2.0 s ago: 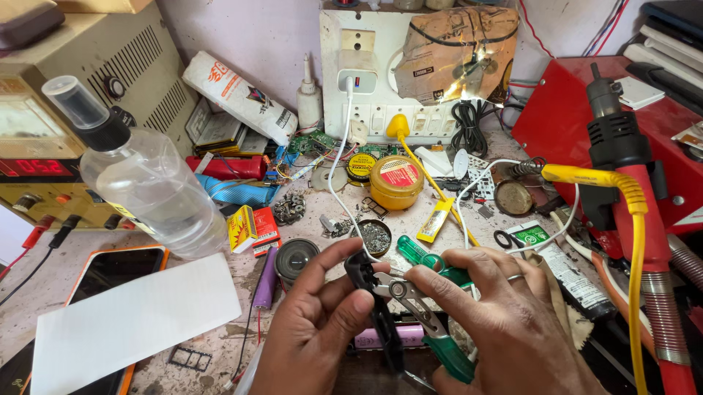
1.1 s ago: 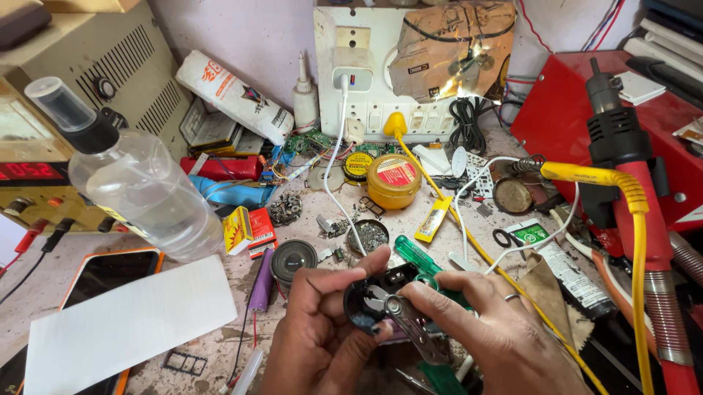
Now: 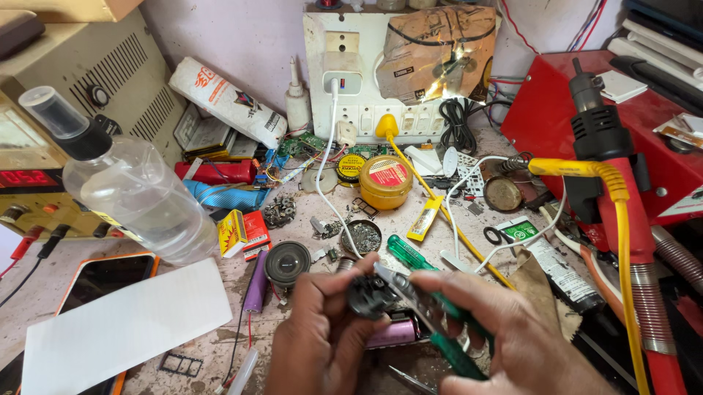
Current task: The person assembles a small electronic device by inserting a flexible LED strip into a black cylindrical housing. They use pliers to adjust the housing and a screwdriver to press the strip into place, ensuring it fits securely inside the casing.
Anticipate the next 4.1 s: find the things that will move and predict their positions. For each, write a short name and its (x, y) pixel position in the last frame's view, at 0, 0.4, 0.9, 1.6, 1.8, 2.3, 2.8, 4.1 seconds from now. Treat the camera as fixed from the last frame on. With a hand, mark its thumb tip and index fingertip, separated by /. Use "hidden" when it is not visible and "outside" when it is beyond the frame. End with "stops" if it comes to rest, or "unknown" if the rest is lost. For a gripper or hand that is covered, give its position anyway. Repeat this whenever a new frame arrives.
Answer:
green-handled cutting pliers: (428, 313) (423, 296) (421, 289) (419, 306) (438, 318) (431, 294) (429, 313) (471, 266)
black flashlight housing shell: (371, 296) (378, 292) (369, 313) (372, 324) (379, 331) (373, 316) (379, 330) (336, 328)
left hand: (381, 313)/(354, 283) (364, 302)/(354, 257) (346, 300)/(352, 248) (356, 294)/(370, 258) (357, 293)/(377, 260) (354, 283)/(369, 251) (369, 296)/(379, 260) (322, 291)/(354, 249)
right hand: (448, 382)/(417, 280) (444, 334)/(415, 252) (441, 327)/(407, 255) (449, 351)/(415, 276) (458, 376)/(413, 300) (446, 343)/(416, 258) (458, 365)/(428, 289) (473, 306)/(467, 224)

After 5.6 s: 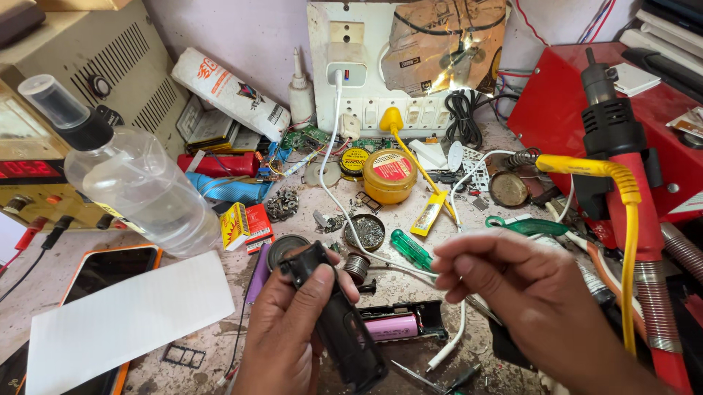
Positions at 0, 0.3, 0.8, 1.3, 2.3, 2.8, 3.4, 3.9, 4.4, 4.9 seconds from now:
black flashlight housing shell: (336, 318) (385, 325) (389, 292) (376, 314) (370, 335) (362, 336) (377, 329) (377, 308) (370, 312) (354, 328)
black housing half with pink battery: (395, 325) (395, 325) (395, 325) (395, 325) (395, 325) (352, 356) (372, 346) (372, 327) (364, 332) hidden
left hand: (320, 271)/(332, 260) (380, 333)/(362, 287) (329, 298)/(330, 268) (324, 313)/(333, 286) (320, 354)/(326, 317) (323, 374)/(328, 309) (349, 365)/(353, 309) (340, 344)/(351, 287) (358, 357)/(349, 283) (355, 352)/(372, 306)
right hand: (464, 266)/(439, 253) (427, 350)/(410, 297) (446, 292)/(432, 269) (414, 348)/(405, 291) (414, 369)/(401, 309) (407, 369)/(390, 305) (414, 357)/(397, 299) (404, 345)/(385, 284) (404, 339)/(377, 286) (394, 345)/(366, 302)

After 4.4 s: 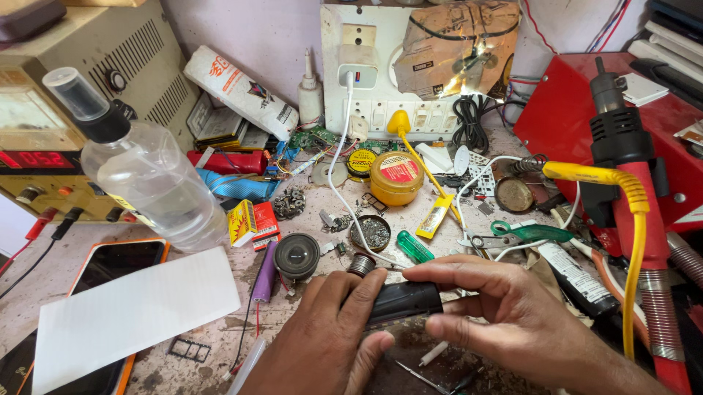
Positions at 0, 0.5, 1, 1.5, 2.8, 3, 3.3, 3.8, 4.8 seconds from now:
black flashlight housing shell: (402, 301) (386, 315) (379, 291) (377, 289) (382, 293) (387, 313) (389, 318) (379, 311) (393, 309)
LED strip: hidden hidden hidden hidden hidden hidden (397, 336) (382, 327) (397, 319)
left hand: (390, 342)/(382, 272) (390, 336)/(401, 296) (388, 311)/(384, 269) (390, 314)/(383, 265) (366, 314)/(368, 287) (369, 333)/(376, 295) (381, 317)/(410, 327) (363, 307)/(387, 319) (394, 326)/(402, 317)
right hand: (435, 327)/(408, 276) (426, 332)/(397, 291) (414, 288)/(392, 259) (408, 289)/(386, 260) (405, 296)/(400, 282) (402, 307)/(383, 288) (419, 281)/(390, 284) (408, 317)/(391, 280) (406, 317)/(391, 287)

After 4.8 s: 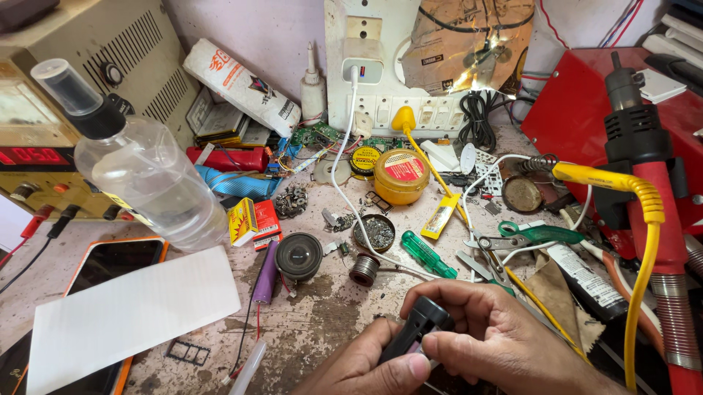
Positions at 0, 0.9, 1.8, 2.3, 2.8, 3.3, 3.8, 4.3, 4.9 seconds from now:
black flashlight housing shell: (410, 335) (405, 333) (396, 326) (394, 317) (380, 316) (396, 312) (404, 305) (403, 303) (167, 271)
LED strip: (415, 347) (415, 342) (411, 345) (413, 341) (398, 336) (417, 311) (427, 309) (420, 312) (178, 274)
left hand: (413, 358)/(418, 341) (415, 350)/(407, 339) (398, 338)/(414, 311) (398, 329)/(417, 289) (384, 329)/(398, 294) (405, 331)/(396, 269) (422, 328)/(407, 275) (417, 310)/(421, 290) (140, 266)/(172, 247)
right hand: (427, 347)/(407, 308) (437, 339)/(412, 297) (431, 320)/(406, 272) (427, 359)/(421, 305) (408, 357)/(411, 306) (432, 335)/(427, 294) (449, 332)/(442, 297) (446, 339)/(441, 311) (406, 383)/(402, 364)

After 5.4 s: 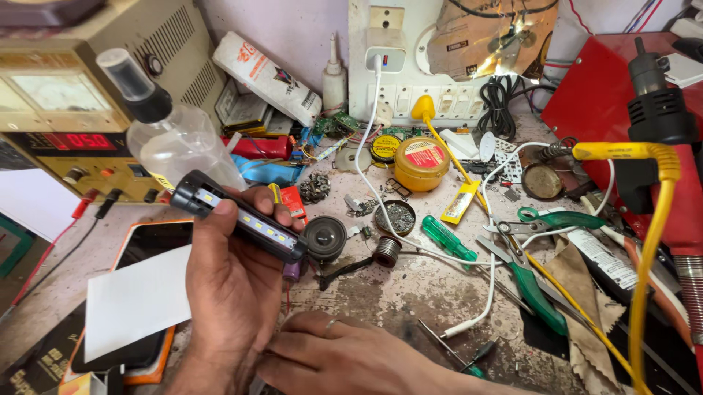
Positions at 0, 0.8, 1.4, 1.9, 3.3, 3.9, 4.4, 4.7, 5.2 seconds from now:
black flashlight housing shell: (239, 219) (392, 255) (383, 235) (384, 240) (395, 245) (400, 255) (391, 246) stops
LED strip: (248, 219) (405, 264) hidden hidden hidden (418, 266) (404, 254) stops
translucent white diffuser cover: (257, 385) (415, 283) (408, 280) (408, 276) (413, 273) (413, 264) (452, 276) hidden hidden
left hand: (224, 204)/(246, 200) (392, 232)/(397, 207) (391, 233)/(389, 204) (387, 232)/(387, 201) (400, 249)/(398, 211) (403, 239)/(401, 217) (408, 245)/(398, 219) (403, 241)/(395, 224) (401, 239)/(396, 223)
right hand: outside/(270, 374) (427, 254)/(411, 233) (419, 254)/(406, 230) (415, 248)/(406, 220) (422, 255)/(414, 221) (432, 253)/(418, 231) (451, 234)/(426, 224) (421, 276)/(426, 266) (420, 274)/(417, 252)

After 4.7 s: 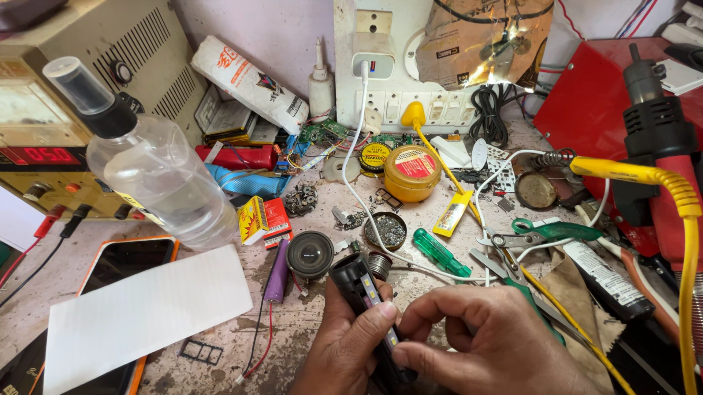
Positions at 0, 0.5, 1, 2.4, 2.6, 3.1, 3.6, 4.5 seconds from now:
black flashlight housing shell: (367, 312) (367, 308) (368, 322) (386, 321) (390, 322) (375, 325) stops
LED strip: (387, 327) (386, 328) (383, 325) (404, 319) (404, 325) (386, 328) (381, 326) (387, 326)
left hand: (384, 307)/(375, 278) (382, 304)/(377, 276) (368, 297)/(375, 282) (369, 300)/(380, 273) (370, 298)/(384, 275) (362, 295)/(375, 276) (356, 296)/(378, 276) (358, 300)/(373, 282)
right hand: (407, 354)/(413, 339) (404, 365)/(401, 334) (403, 358)/(394, 318) (422, 338)/(403, 289) (421, 340)/(407, 300) (402, 361)/(386, 297) (395, 361)/(380, 298) (404, 352)/(393, 295)

